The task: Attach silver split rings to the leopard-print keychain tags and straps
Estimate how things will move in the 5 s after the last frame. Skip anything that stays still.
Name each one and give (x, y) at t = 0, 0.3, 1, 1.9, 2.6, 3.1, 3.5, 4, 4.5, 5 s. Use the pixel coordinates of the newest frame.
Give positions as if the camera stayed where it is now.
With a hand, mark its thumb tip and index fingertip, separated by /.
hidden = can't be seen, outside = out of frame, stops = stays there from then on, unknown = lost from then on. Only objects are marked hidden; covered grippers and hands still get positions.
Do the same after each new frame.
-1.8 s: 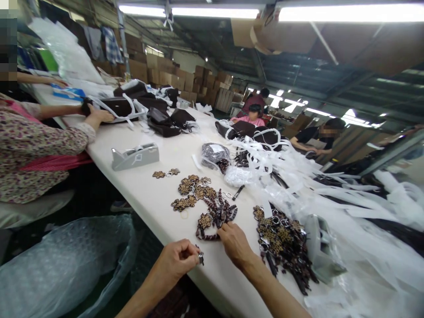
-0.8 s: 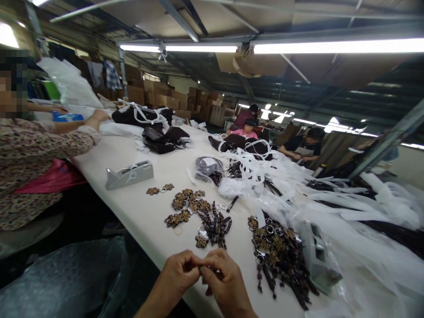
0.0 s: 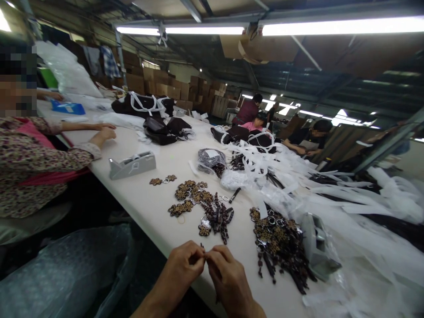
leopard-print flower tag with split ring: (205, 258) (213, 278) (265, 244) hidden hidden hidden hidden hidden hidden hidden
dark brown knotted strap: (217, 296) (222, 296) (266, 264) hidden hidden hidden hidden hidden hidden hidden
leopard-print flower tag: (204, 230) (204, 230) (204, 230) (204, 230) (204, 230) (204, 230) (204, 230) (205, 227) (206, 233) (210, 241)
bunch of dark brown knotted straps: hidden hidden hidden hidden (219, 171) (225, 168) (222, 211) (216, 211) stops
left hand: (204, 258)/(208, 263) (208, 263)/(208, 270) (198, 246)/(202, 245) (204, 193)/(208, 194) (220, 173)/(220, 167) (224, 171)/(224, 170) (223, 210)/(229, 203) (206, 234)/(207, 221) (206, 232)/(207, 229) (199, 226)/(203, 224)
right hand: (212, 259)/(202, 257) (209, 264)/(207, 246) (257, 241)/(260, 246) (216, 214)/(214, 208) (227, 205)/(224, 201) (229, 204)/(226, 200) (234, 204)/(233, 198) (225, 207)/(221, 205) (227, 221)/(226, 214) (216, 234)/(215, 232)

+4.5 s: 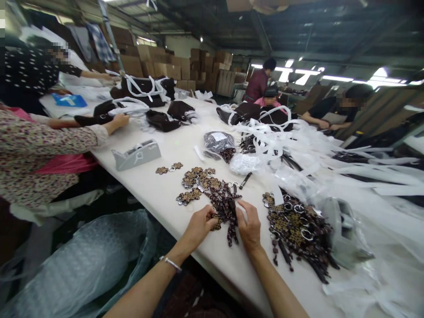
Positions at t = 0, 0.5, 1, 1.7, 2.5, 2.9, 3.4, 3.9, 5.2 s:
leopard-print flower tag: (215, 222) (220, 230) (226, 241) (227, 248) (229, 262) (232, 264) (223, 269) (224, 261) (224, 272)
silver split ring: hidden (211, 210) (214, 211) (210, 226) (216, 238) (217, 246) stops
left hand: (215, 221)/(216, 218) (208, 214)/(212, 212) (211, 210)/(212, 213) (210, 223)/(213, 228) (216, 231)/(217, 240) (217, 234)/(217, 247) (219, 240)/(217, 246) (218, 246)/(217, 250) (214, 251)/(218, 255)
right hand: (238, 210)/(237, 202) (226, 224)/(225, 221) (228, 228)/(227, 222) (229, 235)/(230, 232) (221, 242)/(222, 246) (222, 244)/(223, 250) (214, 246)/(215, 250) (221, 248)/(224, 246) (219, 253)/(225, 257)

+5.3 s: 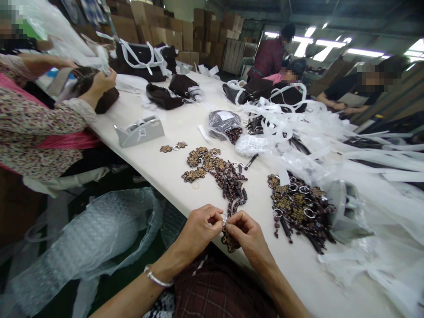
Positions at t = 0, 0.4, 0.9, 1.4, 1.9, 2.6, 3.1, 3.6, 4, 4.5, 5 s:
leopard-print flower tag: (230, 240) (230, 241) (224, 229) (215, 223) (215, 217) (214, 217) (217, 214) (218, 217) (220, 225) (273, 199) (276, 200)
silver split ring: (224, 218) (224, 219) (220, 220) (215, 217) (214, 211) (215, 207) (217, 209) (216, 216) (221, 223) (289, 201) hidden
dark brown knotted strap: hidden hidden (230, 210) (230, 211) (237, 217) (224, 224) (230, 237) (231, 227) (243, 247) (278, 225) (277, 224)
dark brown knotted strap: hidden hidden hidden hidden hidden hidden hidden (242, 199) (242, 199) (242, 199) (240, 213)
left hand: (220, 222)/(224, 227) (217, 223)/(224, 227) (216, 225)/(218, 229) (213, 221)/(214, 225) (210, 217)/(212, 221) (213, 210)/(215, 213) (213, 214)/(216, 217) (211, 218)/(217, 221) (216, 225)/(217, 231) (215, 211)/(219, 207) (199, 198)/(203, 197)
right hand: (226, 224)/(231, 227) (226, 224)/(231, 228) (239, 216)/(239, 217) (233, 215)/(224, 213) (231, 202)/(228, 201) (224, 208)/(221, 209) (220, 214)/(219, 210) (221, 220)/(215, 221) (224, 222)/(223, 205) (290, 202)/(287, 205) (247, 227)/(233, 223)

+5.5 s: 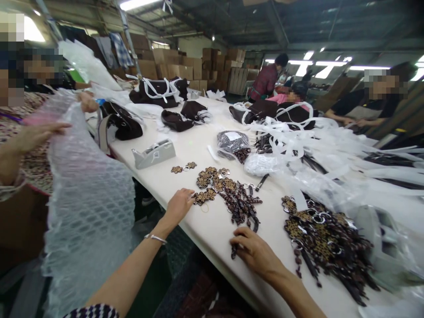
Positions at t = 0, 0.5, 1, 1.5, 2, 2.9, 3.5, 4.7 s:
dark brown knotted strap: (236, 247) (243, 231) (250, 230) (252, 231) (261, 235) (258, 238) (260, 236) (245, 232)
silver split ring: hidden hidden hidden hidden (227, 202) (232, 235) (235, 237) (232, 260)
left hand: (192, 199)/(195, 193) (205, 194)/(208, 194) (220, 175)/(226, 173) (229, 176)/(228, 171) (228, 198)/(227, 203) (231, 235)/(230, 237) (234, 236)/(231, 240) (231, 267)/(235, 274)
right hand: (239, 248)/(229, 244) (242, 237)/(236, 225) (243, 237)/(237, 230) (245, 236)/(237, 227) (247, 237)/(240, 232) (245, 238)/(239, 232) (241, 236)/(238, 243) (252, 237)/(256, 249)

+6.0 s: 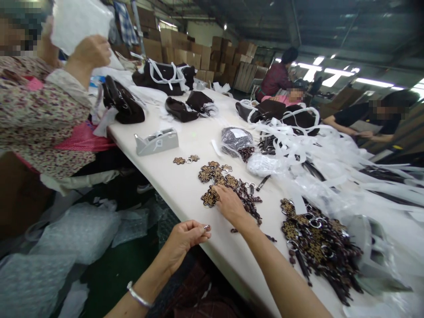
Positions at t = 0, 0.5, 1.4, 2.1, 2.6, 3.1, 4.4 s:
silver split ring: (207, 228) (207, 225) (215, 228) (232, 238) (230, 239) (230, 238) (223, 235)
leopard-print flower tag: hidden (220, 197) (239, 230) (247, 249) (247, 245) (247, 243) (219, 238)
left hand: (207, 226)/(205, 231) (208, 225)/(205, 230) (216, 229)/(214, 233) (229, 244)/(234, 250) (226, 244)/(232, 250) (226, 244)/(231, 251) (223, 238)/(222, 240)
right hand: (218, 201)/(213, 188) (222, 204)/(216, 195) (231, 228)/(231, 224) (235, 249)/(234, 246) (236, 246)/(236, 245) (236, 245)/(238, 245) (237, 232)/(234, 231)

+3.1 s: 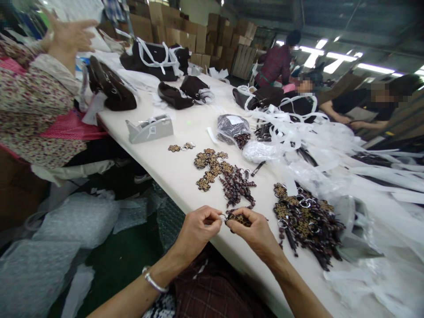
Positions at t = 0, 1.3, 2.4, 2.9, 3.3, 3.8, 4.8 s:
dark brown knotted strap: (240, 208) (240, 211) (231, 222) (240, 246) (260, 247) (280, 237) (280, 237)
silver split ring: (223, 216) (218, 214) (221, 217) (227, 228) (261, 230) hidden hidden
leopard-print flower tag: (239, 220) (213, 217) (218, 221) (227, 231) (252, 244) hidden hidden
left hand: (220, 221)/(224, 227) (217, 216)/(216, 219) (216, 220)/(221, 223) (223, 229)/(224, 236) (224, 222)/(229, 214) (187, 169)/(191, 160) (217, 174)/(222, 172)
right hand: (229, 222)/(231, 222) (231, 213)/(228, 212) (226, 219)/(222, 215) (227, 226)/(224, 209) (260, 234)/(257, 241) (266, 205)/(263, 198) (249, 193)/(247, 191)

